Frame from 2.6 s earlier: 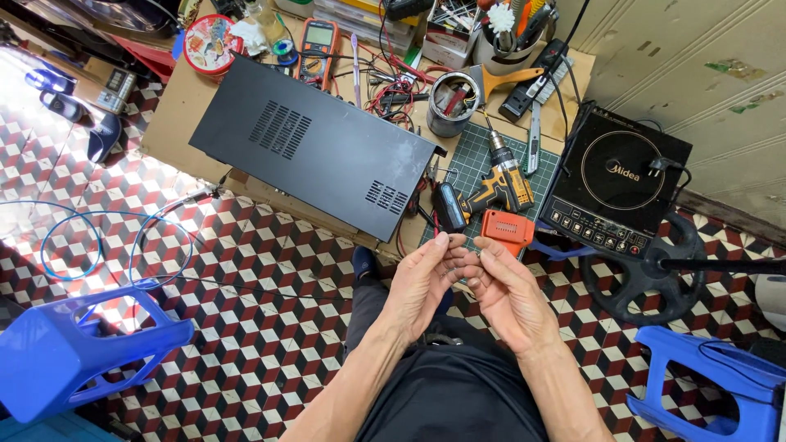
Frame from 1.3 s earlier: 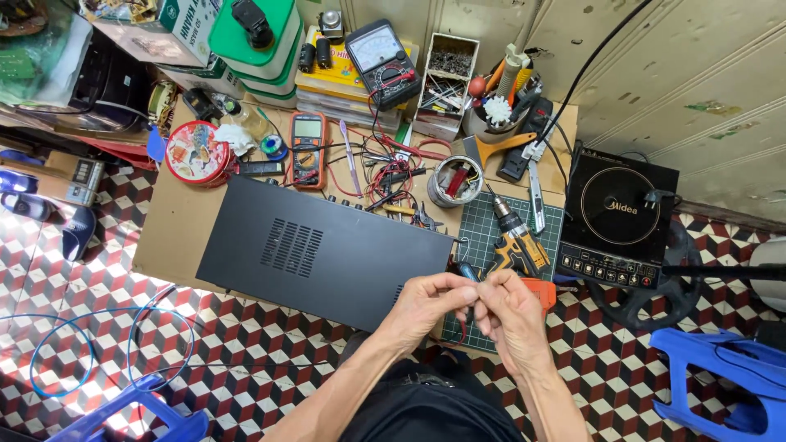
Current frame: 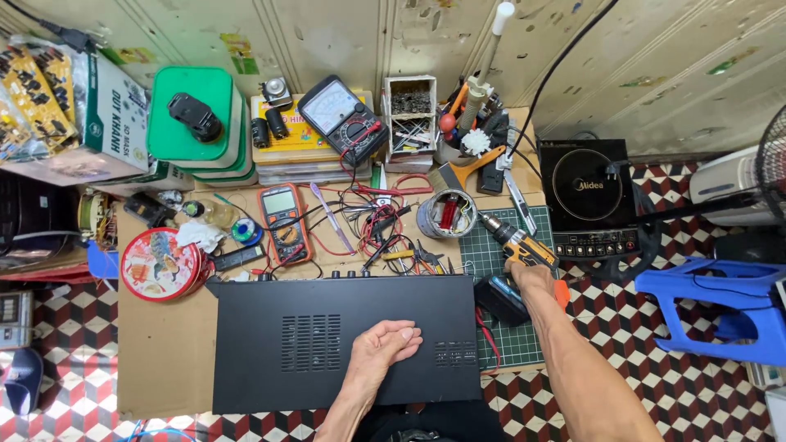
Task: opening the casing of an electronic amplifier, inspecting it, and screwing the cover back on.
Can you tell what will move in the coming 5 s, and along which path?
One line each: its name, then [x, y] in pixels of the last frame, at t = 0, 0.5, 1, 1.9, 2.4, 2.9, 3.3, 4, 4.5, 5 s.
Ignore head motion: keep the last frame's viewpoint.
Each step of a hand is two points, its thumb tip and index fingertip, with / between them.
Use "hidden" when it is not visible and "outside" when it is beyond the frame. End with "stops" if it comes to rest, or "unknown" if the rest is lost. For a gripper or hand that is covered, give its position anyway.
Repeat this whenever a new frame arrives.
black amplifier: [346, 341] [346, 341] [346, 341] [346, 341] [346, 341] [346, 341] [346, 341] [346, 341] [346, 341] [406, 311]
yellow and black cordless drill: [518, 255] [585, 285] outside outside outside outside outside outside outside outside
small screw: hidden hidden hidden outside [467, 428] [460, 384] [467, 382] [469, 382] [474, 401] [474, 402]
left hand: [407, 331]/[413, 325] [411, 328]/[413, 324] [463, 414]/[469, 406] outside [461, 424]/[467, 421] [454, 386]/[457, 382] [461, 387]/[464, 381] [461, 385]/[465, 381] [460, 310]/[455, 301] [478, 271]/[462, 264]
right hand: [506, 268]/[527, 275] [559, 298]/[570, 298] outside outside outside outside outside outside outside outside

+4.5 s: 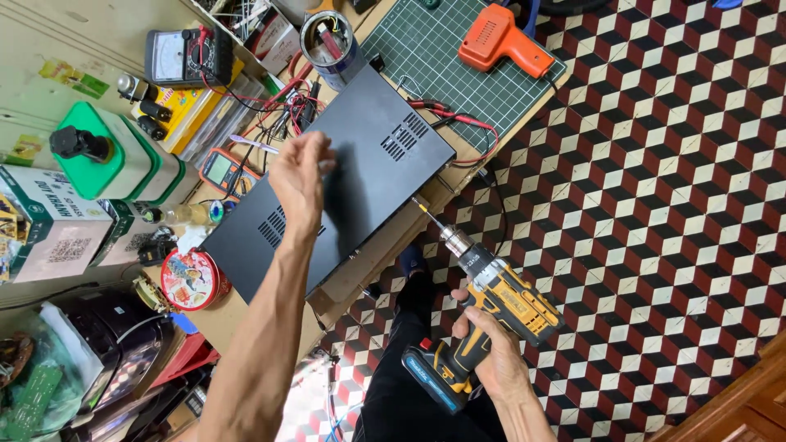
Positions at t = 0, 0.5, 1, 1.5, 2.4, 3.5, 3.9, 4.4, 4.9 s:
black amplifier: [332, 187] [340, 189] [343, 188] [346, 189] [348, 186] [346, 171] stops
yellow and black cordless drill: [495, 313] [503, 315] [504, 313] [507, 313] [519, 309] [502, 366] [485, 385] [446, 407] [428, 402]
small screw: hidden hidden hidden hidden hidden [359, 316] [353, 320] [362, 300] [358, 291]
left hand: [318, 138]/[321, 137] [329, 96]/[322, 106] [337, 98]/[329, 108] [337, 97]/[329, 109] [337, 96]/[329, 107] [345, 318]/[353, 310] [340, 314]/[348, 316] [351, 296]/[363, 288] [348, 292]/[356, 289]
right hand: [471, 312]/[471, 281] [479, 313]/[479, 285] [480, 311]/[480, 285] [480, 309]/[480, 283] [485, 311]/[488, 291] [477, 383]/[468, 350] [459, 403]/[451, 371] [420, 413]/[424, 381] [401, 408]/[399, 382]

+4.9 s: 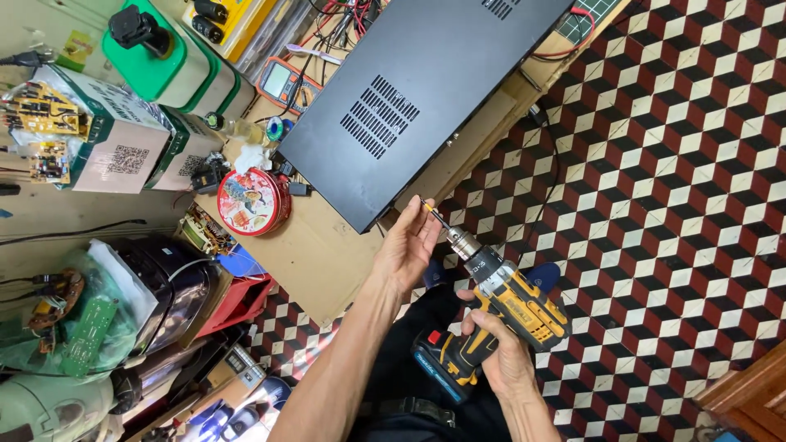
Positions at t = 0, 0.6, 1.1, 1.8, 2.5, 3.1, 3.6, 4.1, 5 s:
black amplifier: [418, 80] [418, 80] [418, 80] [418, 80] [418, 80] [418, 80] [434, 90] stops
small screw: [424, 203] [415, 198] [412, 204] [408, 191] [413, 189] [422, 193] stops
left hand: [415, 201]/[421, 202] [413, 209]/[415, 199] [411, 215]/[412, 203] [408, 207]/[410, 193] [410, 206]/[414, 192] [331, 130]/[322, 121] [358, 115]/[337, 93] stops
right hand: [475, 313]/[468, 293] [476, 310]/[478, 284] [475, 313]/[475, 290] [471, 306]/[473, 281] [470, 303]/[472, 281] [475, 309]/[477, 283] [480, 309]/[480, 280] [479, 307]/[481, 282] [480, 305]/[476, 291]

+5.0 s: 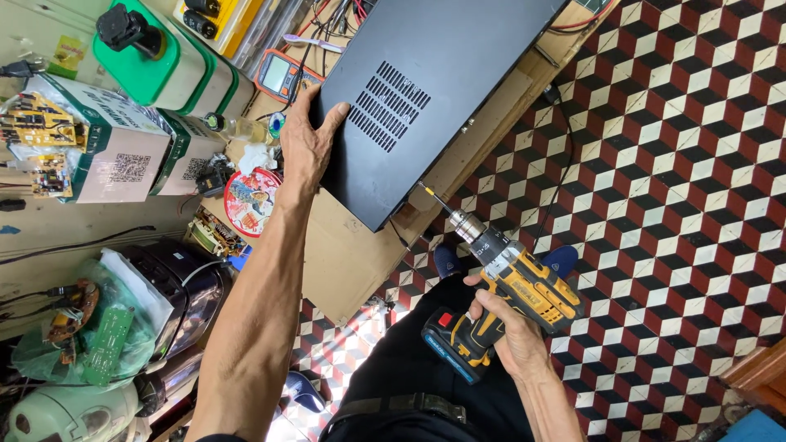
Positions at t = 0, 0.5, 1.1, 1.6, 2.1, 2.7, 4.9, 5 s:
black amplifier: [427, 76] [428, 76] [427, 76] [427, 73] [429, 50] [435, 45] [363, 108] [359, 111]
yellow and black cordless drill: [516, 295] [518, 294] [522, 291] [522, 285] [527, 268] [630, 279] hidden hidden
left hand: [347, 106]/[325, 85] [348, 105]/[326, 85] [347, 104]/[324, 84] [346, 103]/[324, 83] [369, 113]/[337, 82] [474, 96]/[455, 54] [328, 210]/[349, 207] [334, 197]/[346, 190]
right hand: [481, 295]/[477, 281] [482, 293]/[479, 281] [484, 294]/[486, 274] [491, 296]/[495, 278] [501, 285]/[506, 268] [591, 283]/[604, 255] unknown

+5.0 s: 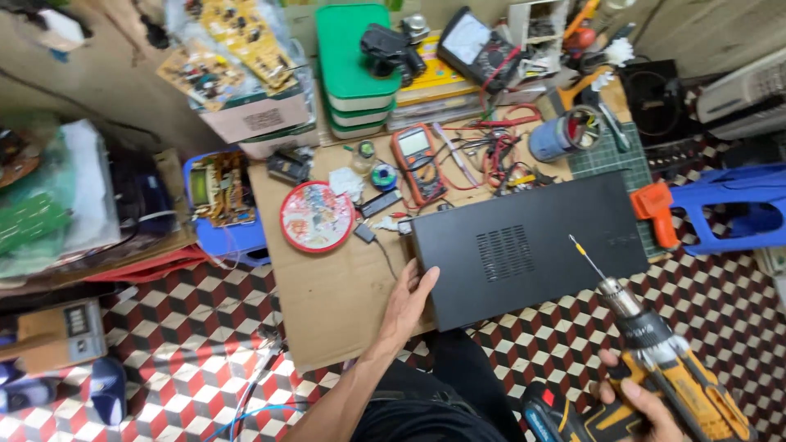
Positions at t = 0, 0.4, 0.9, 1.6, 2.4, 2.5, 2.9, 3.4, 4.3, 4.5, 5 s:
black amplifier: [528, 249] [530, 246] [492, 261] [492, 264] [531, 253] [528, 252] [548, 263] [506, 342] [492, 344] [496, 330] [501, 274]
yellow and black cordless drill: hidden outside [682, 198] [660, 182] [645, 182] stops
left hand: [433, 272]/[423, 262] [450, 254]/[423, 260] [406, 249]/[394, 272] [403, 246]/[389, 274] [410, 274]/[392, 268] [412, 270]/[395, 266] [385, 294]/[383, 297] [310, 379]/[321, 361] [335, 319]/[353, 314] [340, 304]/[358, 299] [353, 260]/[363, 269]

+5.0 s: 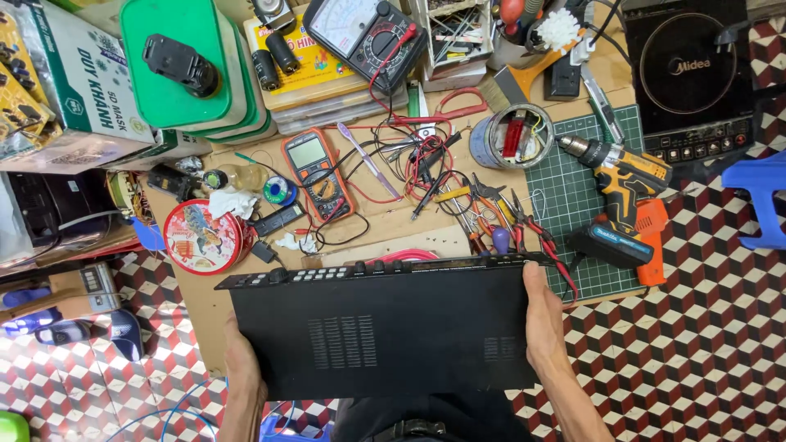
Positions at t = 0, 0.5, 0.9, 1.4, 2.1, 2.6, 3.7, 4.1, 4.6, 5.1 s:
black amplifier: [387, 329] [407, 318] [402, 314] [405, 311] [409, 307] [412, 305] [408, 310] [404, 311] [413, 313] [406, 322]
left hand: [229, 316]/[256, 307] [245, 300]/[264, 311] [245, 304]/[251, 311] [273, 364]/[255, 368] [276, 364]/[260, 369] [275, 366]/[262, 367] [277, 360]/[258, 368] [279, 361]/[247, 367] [439, 284]/[423, 263] [423, 312]/[414, 293]
right hand: [537, 266]/[520, 270] [544, 249]/[519, 267] [504, 211]/[497, 208] [462, 240]/[453, 228] [451, 237]/[445, 225] [444, 238]/[436, 226] [458, 239]/[459, 235] [468, 239]/[458, 235] [475, 235]/[467, 231] [461, 303]/[458, 294]

